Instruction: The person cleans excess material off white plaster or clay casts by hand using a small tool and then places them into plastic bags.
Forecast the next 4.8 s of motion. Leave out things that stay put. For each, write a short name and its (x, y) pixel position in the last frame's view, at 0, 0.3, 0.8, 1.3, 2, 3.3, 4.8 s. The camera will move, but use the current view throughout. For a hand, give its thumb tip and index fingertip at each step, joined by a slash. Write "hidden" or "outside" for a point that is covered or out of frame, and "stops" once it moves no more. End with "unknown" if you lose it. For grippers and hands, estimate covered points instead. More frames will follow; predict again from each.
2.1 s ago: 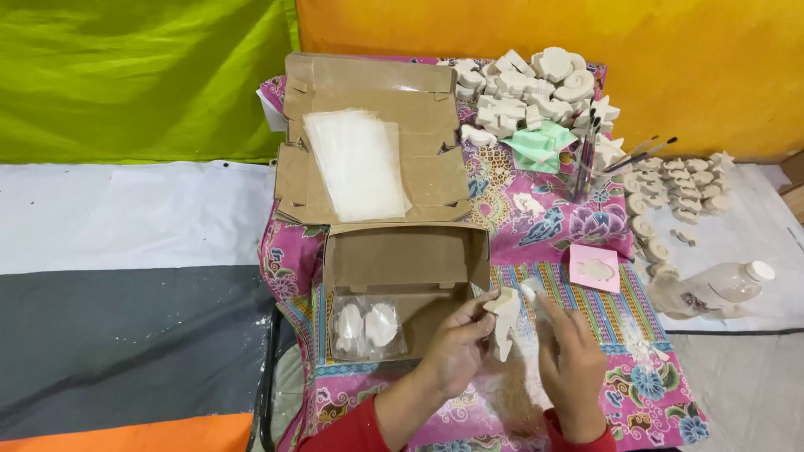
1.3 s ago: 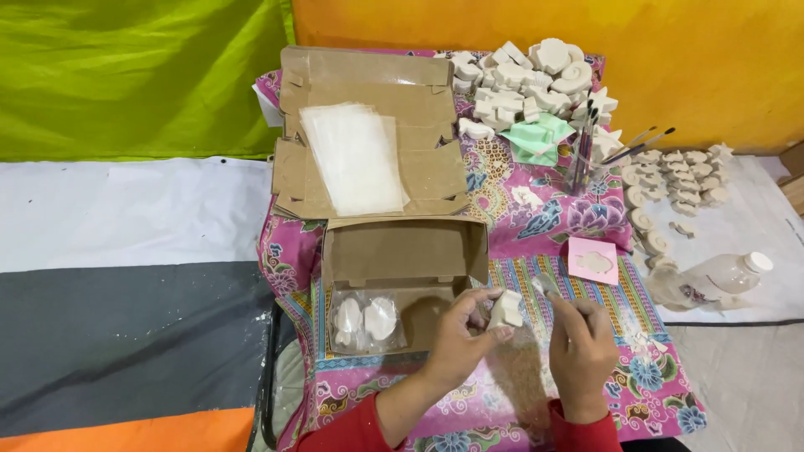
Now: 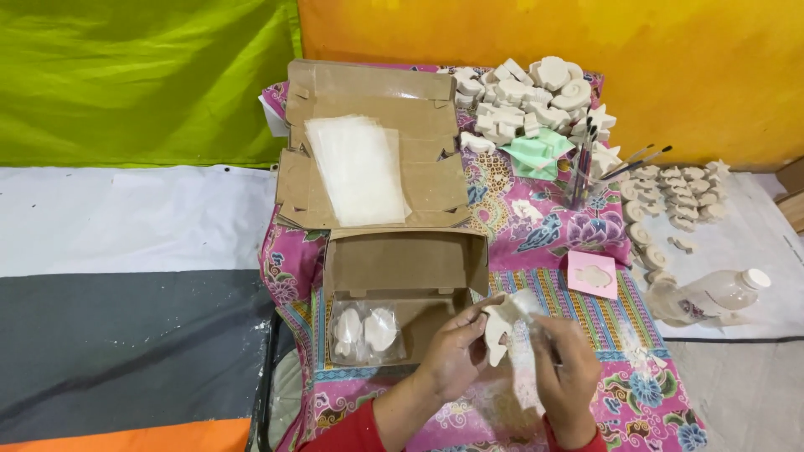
white dolphin-shaped plaster cast: (500, 329) (486, 322) (487, 335) (496, 324) (491, 329) (491, 326) (483, 323)
small metal scraping tool: (530, 310) (536, 303) (502, 311) (531, 306) (524, 303) (527, 307) (505, 308)
left hand: (486, 318)/(500, 301) (474, 311)/(495, 301) (485, 319)/(485, 315) (505, 333)/(471, 284) (502, 339)/(485, 310) (496, 333)/(482, 314) (489, 328)/(487, 317)
right hand: (535, 331)/(530, 322) (538, 319)/(539, 311) (513, 334)/(511, 321) (539, 324)/(536, 312) (526, 322)/(529, 312) (519, 324)/(525, 320) (510, 321)/(507, 315)

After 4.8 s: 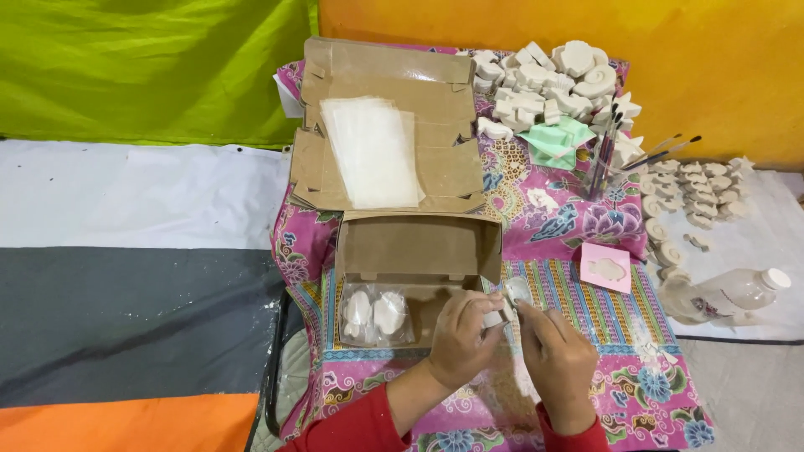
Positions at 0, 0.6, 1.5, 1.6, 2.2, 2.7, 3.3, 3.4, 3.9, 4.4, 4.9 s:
white dolphin-shaped plaster cast: (495, 311) (493, 300) (481, 310) (478, 299) (488, 307) (486, 311) (481, 293) (479, 301) (484, 305) (497, 316) (499, 323)
small metal scraping tool: (518, 298) (547, 277) (495, 288) (499, 297) (510, 287) (501, 289) (484, 337) (513, 334) (490, 320) (498, 331) (506, 339)
left hand: (500, 317)/(499, 306) (500, 312)/(488, 292) (481, 283)/(493, 294) (485, 286)/(487, 294) (476, 281)/(503, 294) (472, 282)/(496, 294) (467, 272)/(481, 290) (465, 275)/(490, 279) (479, 287)/(493, 273) (495, 304)/(498, 285) (501, 312)/(505, 294)
right hand: (522, 311)/(519, 305) (539, 294)/(542, 282) (504, 308)/(504, 292) (500, 323)/(499, 304) (512, 302)/(511, 290) (509, 306)/(505, 292) (499, 361)/(491, 341) (520, 360)/(513, 346) (499, 330)/(497, 320) (505, 345)/(508, 340) (512, 346)/(516, 347)

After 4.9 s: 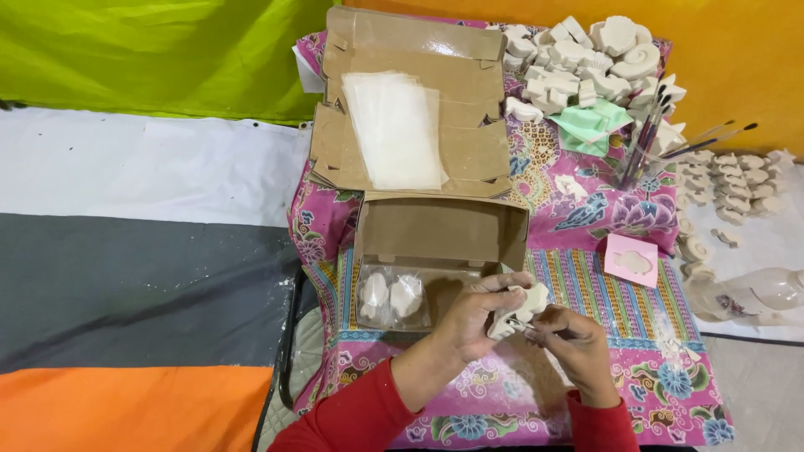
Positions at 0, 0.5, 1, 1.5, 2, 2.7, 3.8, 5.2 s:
white dolphin-shaped plaster cast: (520, 310) (512, 296) (513, 297) (518, 298) (514, 294) (500, 296) stops
small metal scraping tool: (526, 326) (530, 320) (525, 308) (526, 313) (548, 316) (536, 299) (503, 307) (499, 321)
left hand: (523, 299)/(528, 281) (512, 281)/(513, 267) (510, 282)/(504, 270) (515, 285)/(502, 272) (512, 283)/(501, 268) (506, 276)/(503, 264) (474, 254)/(517, 254) (494, 261)/(523, 262)
right hand: (532, 334)/(536, 335) (543, 334)/(547, 331) (527, 314)/(532, 320) (526, 314)/(533, 320) (543, 325)/(560, 317) (541, 324)/(544, 302) (506, 328)/(497, 309) (518, 337)/(502, 323)

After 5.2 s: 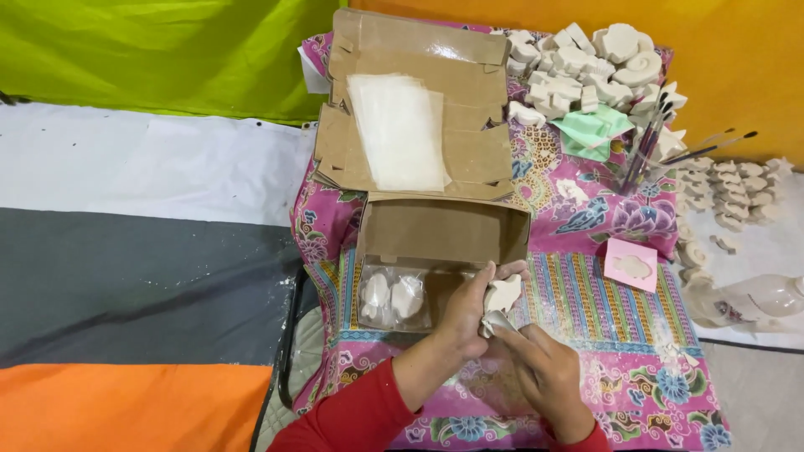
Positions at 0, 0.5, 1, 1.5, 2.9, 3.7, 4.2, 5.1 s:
small metal scraping tool: (498, 324) (524, 299) (497, 319) (516, 305) (520, 299) (512, 311) (498, 331) (514, 311)
left hand: (493, 265)/(522, 266) (497, 268)/(528, 269) (496, 266)/(524, 267) (495, 268)/(526, 269) (499, 271)/(531, 274) (506, 274)/(538, 279) (502, 264)/(530, 262) (506, 266)/(534, 267)
right hand: (515, 340)/(500, 326) (533, 314)/(524, 301) (516, 333)/(496, 318) (527, 317)/(518, 305) (525, 318)/(520, 301) (525, 332)/(508, 314) (508, 359)/(497, 335) (514, 336)/(509, 313)

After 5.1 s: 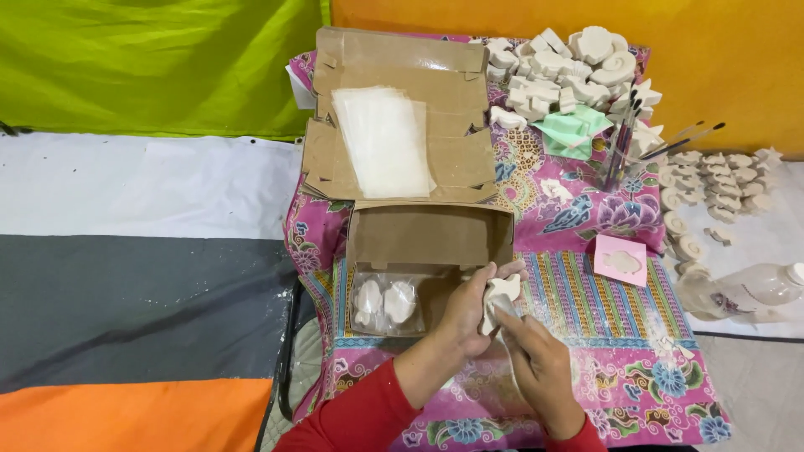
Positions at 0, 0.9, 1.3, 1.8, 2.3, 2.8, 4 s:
white dolphin-shaped plaster cast: (499, 299) (501, 306) (502, 307) (501, 316) (497, 301) (484, 293) (503, 292)
small metal scraping tool: (504, 310) (532, 293) (530, 298) (517, 303) (502, 319) (505, 333) (524, 331)
left hand: (494, 266)/(522, 265) (499, 270)/(527, 271) (502, 269)/(529, 274) (516, 269)/(537, 282) (503, 267)/(514, 267) (486, 265)/(493, 260) (500, 270)/(516, 258)
right hand: (506, 335)/(498, 312) (541, 306)/(536, 289) (544, 316)/(539, 298) (529, 323)/(516, 304) (515, 341)/(502, 322) (519, 354)/(506, 334) (521, 357)/(523, 334)

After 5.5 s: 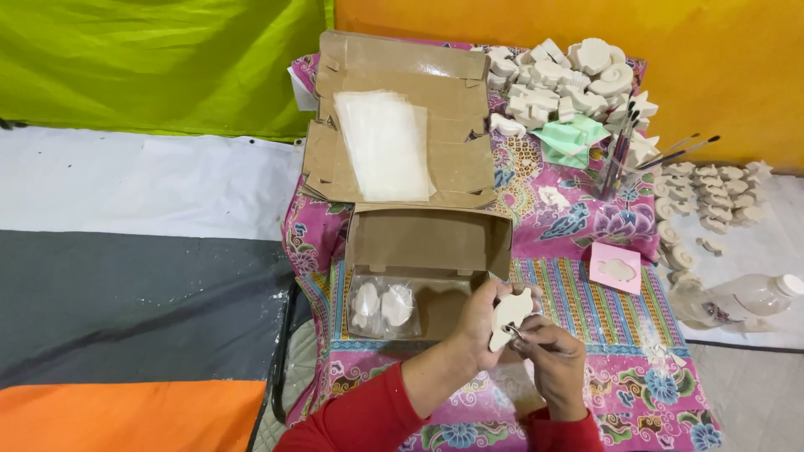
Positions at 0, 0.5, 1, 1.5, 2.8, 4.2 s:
small metal scraping tool: (518, 334) (518, 336) (530, 336) (515, 331) (513, 323) (515, 308)
left hand: (509, 290)/(537, 293) (516, 295)/(542, 299) (512, 275)/(525, 277) (522, 273)/(525, 283) (495, 267)/(516, 288) (508, 267)/(507, 297)
right hand: (518, 345)/(523, 337) (520, 348)/(527, 343) (531, 350)/(543, 335) (523, 335)/(529, 338) (526, 336)/(527, 317) (529, 326)/(521, 317)

